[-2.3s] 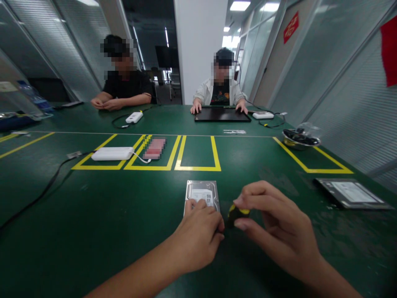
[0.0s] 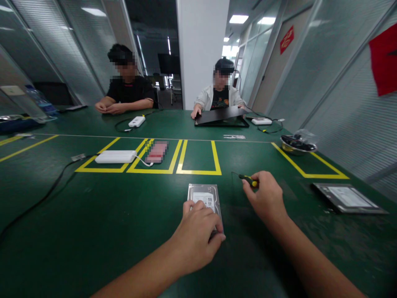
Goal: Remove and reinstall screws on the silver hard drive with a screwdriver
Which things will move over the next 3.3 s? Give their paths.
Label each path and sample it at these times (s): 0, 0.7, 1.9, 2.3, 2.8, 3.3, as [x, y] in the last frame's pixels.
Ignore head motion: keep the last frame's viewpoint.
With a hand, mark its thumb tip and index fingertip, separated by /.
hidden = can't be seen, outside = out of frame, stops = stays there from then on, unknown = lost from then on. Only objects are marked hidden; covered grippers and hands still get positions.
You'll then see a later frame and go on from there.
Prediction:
silver hard drive: [205, 209] [205, 210] [203, 212] [210, 220] [213, 226] [237, 243]
black and yellow screwdriver: [249, 180] [235, 181] stops
left hand: [223, 236]/[220, 235] [202, 201]/[204, 202] [186, 201]/[193, 181] [188, 213]/[196, 188] [193, 236]/[195, 212] [192, 248]/[196, 216]
right hand: [246, 181]/[252, 180] [233, 186]/[235, 185] [213, 211]/[217, 196] [195, 240]/[206, 198] [207, 247]/[203, 204] [241, 271]/[217, 227]

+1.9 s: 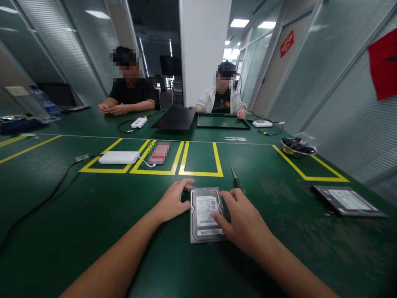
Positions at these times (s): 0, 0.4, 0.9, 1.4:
silver hard drive: [207, 214] [213, 221] [216, 228] [240, 244]
left hand: [190, 202]/[196, 183] [191, 214]/[199, 189] [197, 237]/[199, 213] [196, 249]/[200, 217]
right hand: [216, 212]/[220, 198] [198, 241]/[209, 199] [211, 248]/[207, 205] [244, 272]/[220, 229]

